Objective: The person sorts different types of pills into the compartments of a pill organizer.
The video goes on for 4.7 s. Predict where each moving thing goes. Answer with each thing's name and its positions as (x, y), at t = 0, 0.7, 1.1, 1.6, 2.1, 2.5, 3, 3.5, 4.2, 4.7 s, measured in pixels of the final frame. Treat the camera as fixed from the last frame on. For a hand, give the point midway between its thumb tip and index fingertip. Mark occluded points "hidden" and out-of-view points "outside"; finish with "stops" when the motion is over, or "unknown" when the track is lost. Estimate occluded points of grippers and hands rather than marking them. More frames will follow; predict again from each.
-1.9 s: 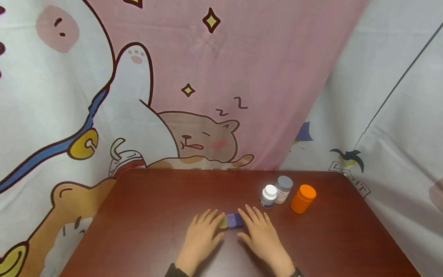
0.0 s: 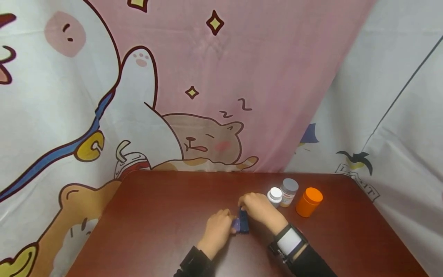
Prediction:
orange pill bottle: (308, 204) (308, 204) (307, 204) (308, 211) (266, 246) (244, 267) stops
orange bottle cap: (314, 195) (314, 195) (313, 194) (313, 203) (272, 238) (249, 264) stops
left hand: (235, 229) (236, 229) (235, 227) (235, 231) (248, 254) (251, 272) (255, 273) stops
right hand: (241, 210) (287, 206) (307, 196) (309, 206) (268, 242) (240, 269) (242, 268) stops

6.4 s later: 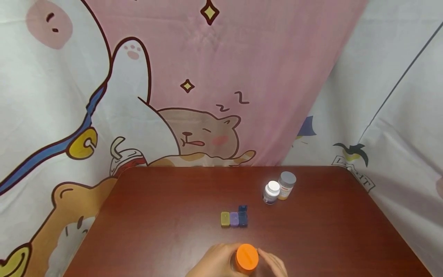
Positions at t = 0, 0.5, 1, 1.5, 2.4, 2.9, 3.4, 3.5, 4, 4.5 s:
right hand: (252, 265) (247, 264) (240, 259) (240, 264) (246, 259) (256, 251) (256, 267) (254, 270) (247, 267) (240, 262)

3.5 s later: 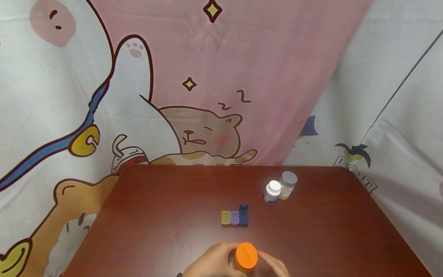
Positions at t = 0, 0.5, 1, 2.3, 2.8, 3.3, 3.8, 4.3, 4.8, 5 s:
right hand: (254, 269) (247, 266) (240, 261) (244, 261) (258, 261) (254, 268) (247, 261) stops

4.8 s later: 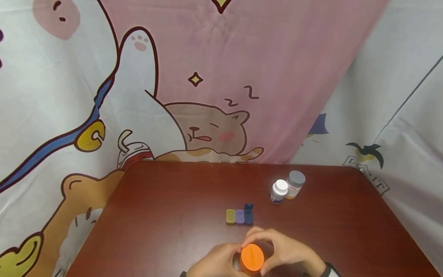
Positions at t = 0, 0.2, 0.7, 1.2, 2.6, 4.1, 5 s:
orange pill bottle: (250, 265) (250, 264) (250, 265) (250, 263) (251, 262) (254, 253) (264, 216)
orange bottle cap: (253, 257) (253, 257) (253, 257) (256, 252) (314, 268) stops
left hand: (254, 272) (254, 272) (255, 272) (257, 271) (256, 272) (238, 218) (238, 222)
right hand: (251, 265) (249, 264) (244, 269) (249, 259) (308, 272) (250, 258) (262, 218)

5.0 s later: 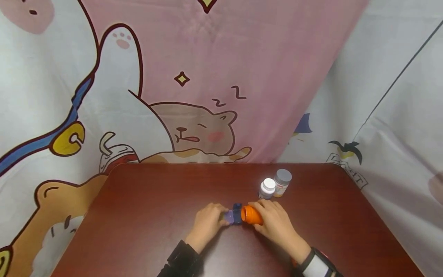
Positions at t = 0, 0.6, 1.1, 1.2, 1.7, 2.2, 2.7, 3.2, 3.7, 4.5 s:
orange pill bottle: (253, 215) (250, 213) (250, 212) (250, 212) (251, 213) (258, 228) (246, 258) (244, 262) stops
left hand: (228, 222) (227, 222) (228, 222) (228, 222) (228, 222) (228, 222) (227, 222) (228, 222) (224, 217) (247, 266)
right hand: (252, 217) (248, 213) (247, 211) (247, 211) (250, 213) (255, 231) (242, 261) (240, 266) (241, 259) (292, 271)

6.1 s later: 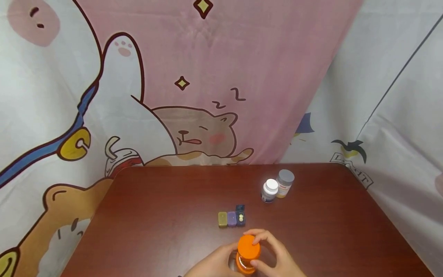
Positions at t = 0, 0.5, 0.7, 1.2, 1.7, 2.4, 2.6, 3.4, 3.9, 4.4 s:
orange bottle cap: (249, 247) (248, 256) stops
right hand: (252, 255) (251, 265) (248, 261) (246, 256) (244, 259) (242, 257) (244, 256) (244, 260) (242, 258) (250, 253)

